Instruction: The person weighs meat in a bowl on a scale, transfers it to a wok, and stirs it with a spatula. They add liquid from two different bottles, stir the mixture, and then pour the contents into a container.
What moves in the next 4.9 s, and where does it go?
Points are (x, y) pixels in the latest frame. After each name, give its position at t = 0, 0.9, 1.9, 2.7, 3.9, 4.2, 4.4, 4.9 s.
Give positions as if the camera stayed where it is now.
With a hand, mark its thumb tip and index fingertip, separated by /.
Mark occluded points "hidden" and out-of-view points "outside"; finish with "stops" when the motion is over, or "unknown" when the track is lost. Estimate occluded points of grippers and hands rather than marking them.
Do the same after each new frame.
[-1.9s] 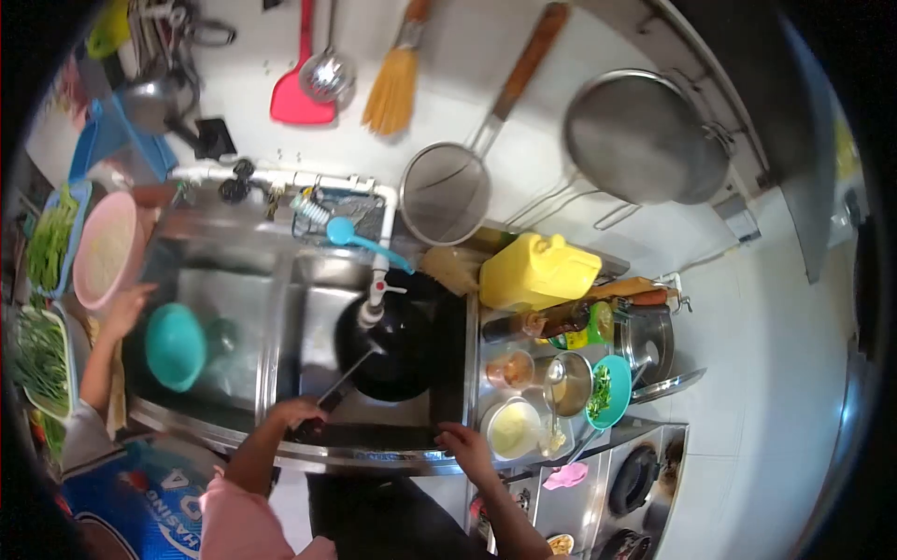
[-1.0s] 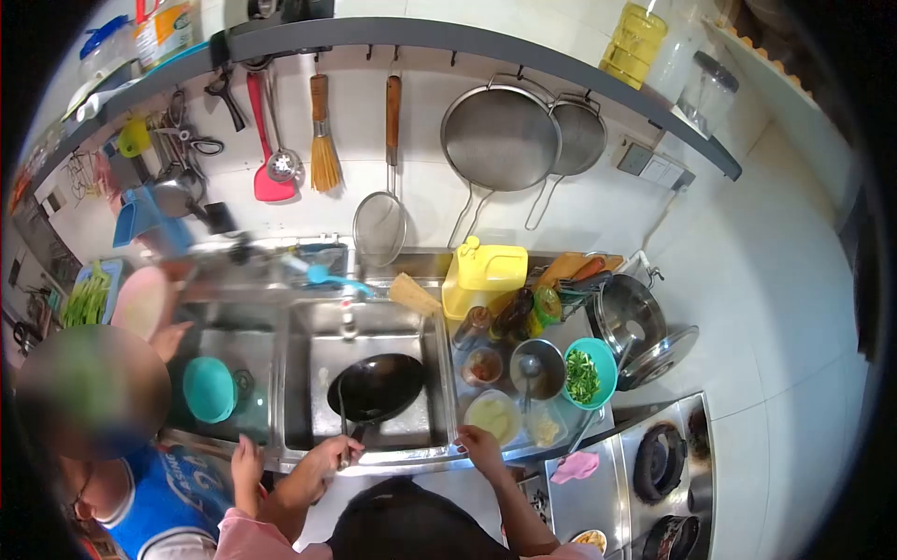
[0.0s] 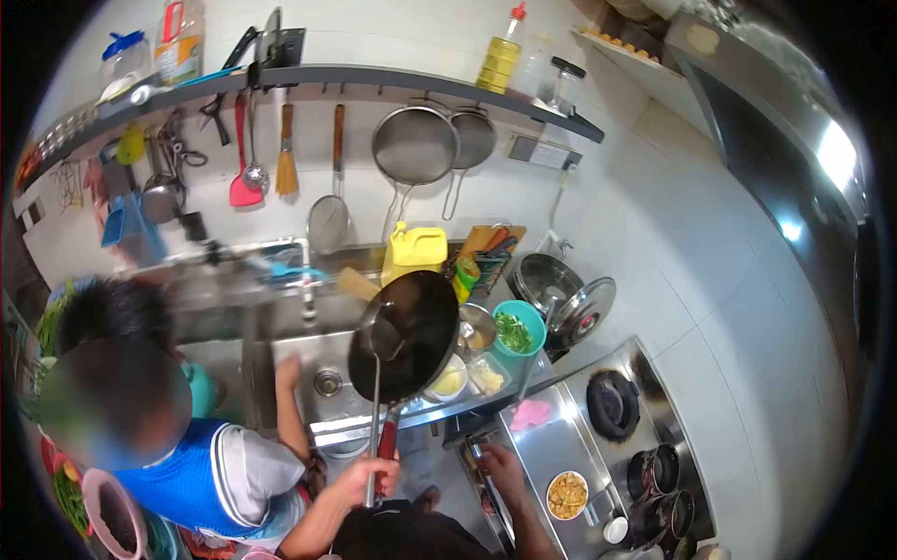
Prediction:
black wok with red handle: (405, 336) (629, 384) (627, 401) stops
metal spatula: (377, 392) (605, 391) (612, 411) stops
white bowl of cooked food: (566, 496) (566, 496) (566, 496) (565, 500) outside outside hidden hidden
left hand: (395, 466)/(394, 460) (607, 438)/(604, 438) (612, 432)/(607, 436) (564, 477)/(558, 477) outside outside unknown
right hand: (486, 456)/(482, 447) (559, 511)/(555, 508) (547, 516)/(541, 516) (574, 524)/(574, 521) outside outside unknown

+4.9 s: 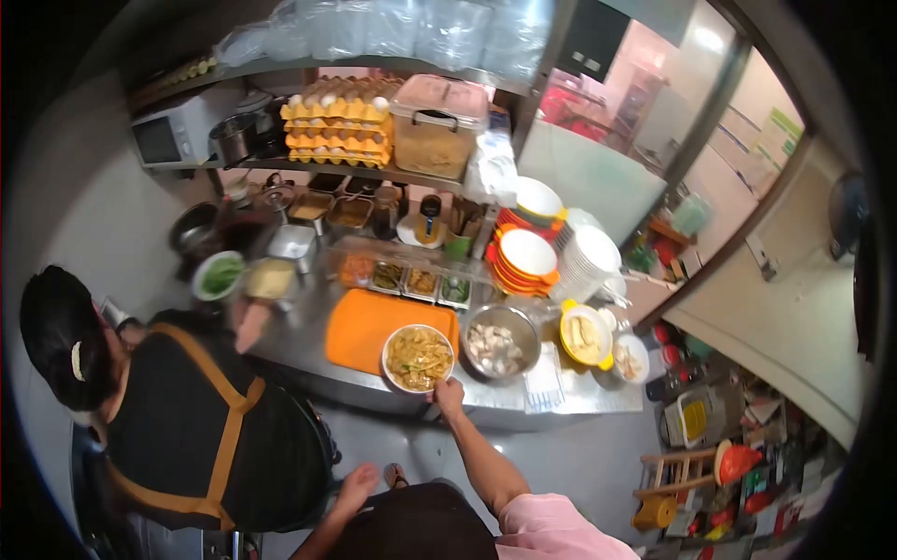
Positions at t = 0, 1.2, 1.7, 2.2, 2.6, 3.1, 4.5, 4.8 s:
white bowl of cooked food: (418, 358) (390, 357) stops
left hand: (376, 479)/(370, 465) outside outside outside outside outside outside outside
right hand: (440, 382)/(435, 384) outside/(325, 559) outside outside/(238, 557) outside outside outside outside

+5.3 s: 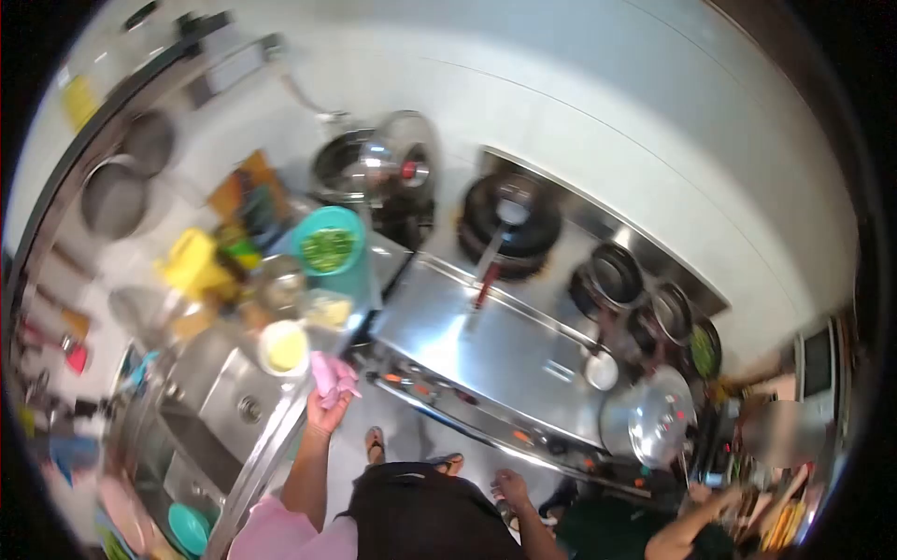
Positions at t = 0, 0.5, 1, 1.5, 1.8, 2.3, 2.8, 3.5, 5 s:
pink cloth: (332, 377) (225, 415) (339, 388) (419, 306) stops
small digital scale: (563, 360) (563, 360) (563, 360) (563, 360) (563, 360) (563, 360) (563, 360) (563, 360) (551, 388)
left hand: (321, 380)/(332, 374) (219, 420)/(219, 418) (318, 396)/(315, 376) (417, 374)/(418, 367) (390, 429)/(383, 418) (359, 356)/(361, 352) (409, 394)/(418, 386) (499, 392)/(506, 385) (545, 431)/(556, 403)
right hand: (498, 477)/(495, 474) (420, 456)/(419, 452) (425, 480)/(425, 477) (448, 538)/(448, 539) (444, 520)/(442, 515) (449, 450)/(448, 446) (485, 348)/(484, 342) (594, 395)/(587, 396) (559, 545)/(557, 544)

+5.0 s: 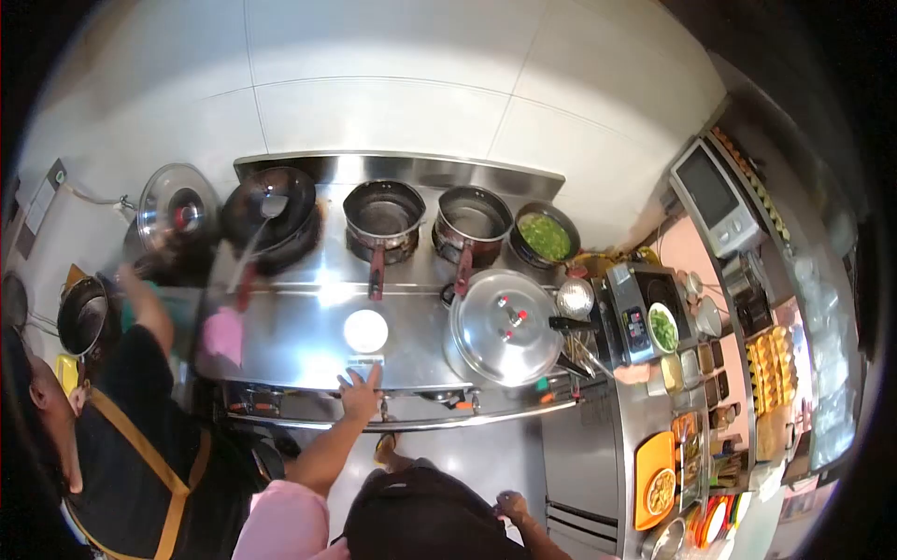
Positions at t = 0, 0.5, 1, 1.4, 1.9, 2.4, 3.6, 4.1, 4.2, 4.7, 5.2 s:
steel fridge door: (579, 465) (579, 465) (584, 457) (580, 464) (563, 461) (558, 456) (535, 447) (535, 447) (543, 437) (557, 455) (584, 463)
clear plastic meat container: hidden hidden hidden hidden hidden hidden hidden (582, 493) (597, 493) (609, 542) outside
translucent plastic lid: hidden hidden hidden hidden hidden hidden hidden (582, 491) (597, 491) (609, 538) outside
left hand: (381, 397)/(372, 365) (359, 381)/(346, 366) (442, 490)/(429, 471) (548, 535)/(533, 528) (553, 505)/(544, 498) (537, 489)/(529, 483) (604, 476)/(605, 470) (590, 491)/(596, 477) (565, 493)/(567, 477) (567, 532)/(560, 520) outside
right hand: (498, 498)/(497, 497) (530, 548)/(524, 549) (591, 524)/(593, 523) (597, 535)/(598, 532) (561, 531)/(559, 525) (618, 466)/(615, 466) (597, 502)/(593, 497) (596, 512)/(592, 506) (613, 511)/(606, 505) (637, 551)/(628, 544) outside

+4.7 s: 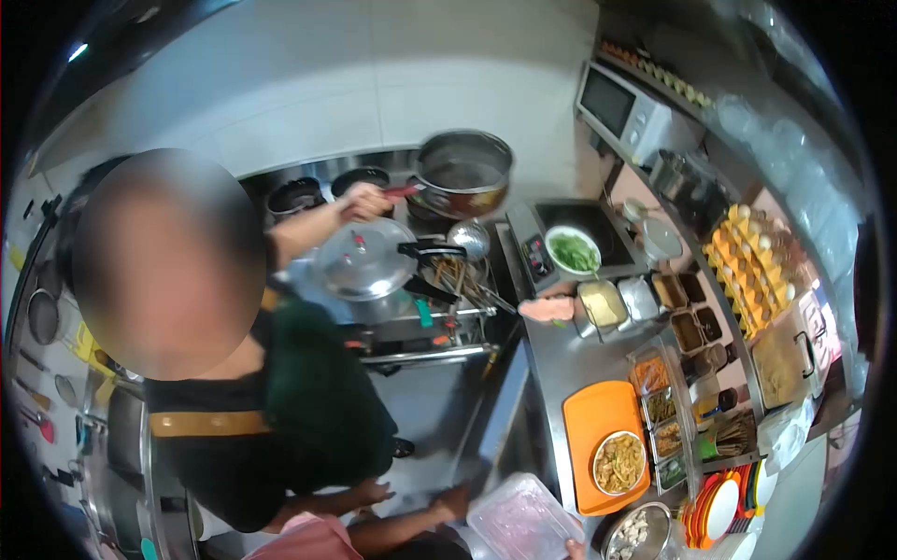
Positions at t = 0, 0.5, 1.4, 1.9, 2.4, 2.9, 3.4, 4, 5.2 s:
steel fridge door: (491, 420) (373, 372) stops
clear plastic meat container: (526, 524) outside (249, 350) (240, 311) (236, 313) (237, 314) (235, 310) (225, 300) (241, 300)
translucent plastic lid: (526, 518) outside (249, 346) (240, 308) (236, 309) (237, 310) (236, 306) (202, 311) (206, 311)
left hand: (470, 500)/(465, 486) (373, 557)/(377, 555) (216, 405)/(222, 401) (212, 326)/(212, 327) (202, 315)/(202, 313) (208, 318)/(210, 311) (203, 312)/(207, 304) (181, 315)/(183, 313) (219, 321)/(232, 324)
right hand: (565, 542)/(560, 532) outside (249, 346)/(260, 344) (224, 322)/(236, 324) (234, 299)/(246, 295) (236, 286)/(244, 283) (239, 278)/(245, 282) (211, 291)/(216, 295) (480, 301)/(486, 304)

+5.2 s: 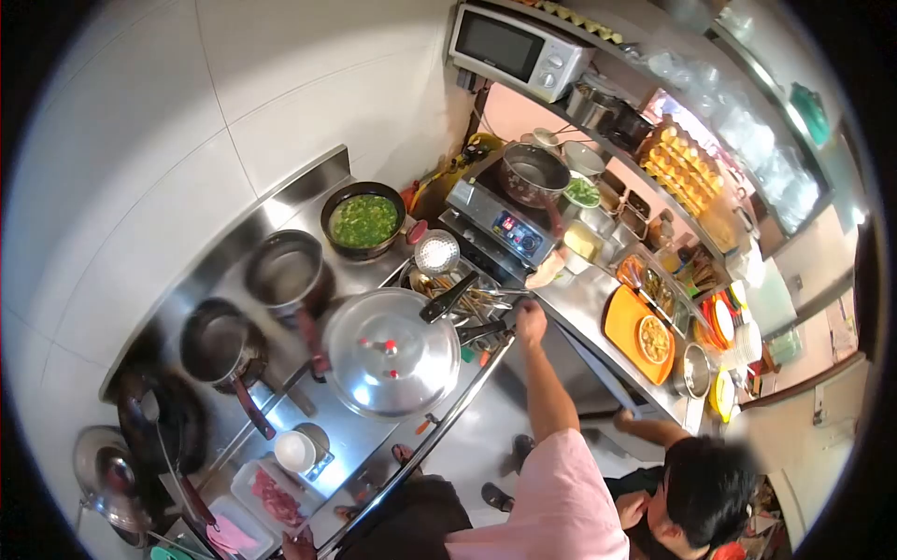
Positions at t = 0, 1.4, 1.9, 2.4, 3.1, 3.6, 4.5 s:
wooden chopsticks: hidden (497, 272) (287, 514) (255, 524) (272, 520) (275, 523) (284, 516)
left hand: (278, 530)/(293, 521) (342, 509)/(334, 498) (306, 539)/(297, 530) (285, 535)/(275, 523) stops
right hand: (522, 310)/(522, 308) (498, 327)/(495, 332) (305, 511)/(309, 504) (248, 522)/(256, 520) (266, 518)/(269, 514) (273, 525)/(276, 519) (277, 510)/(281, 510)

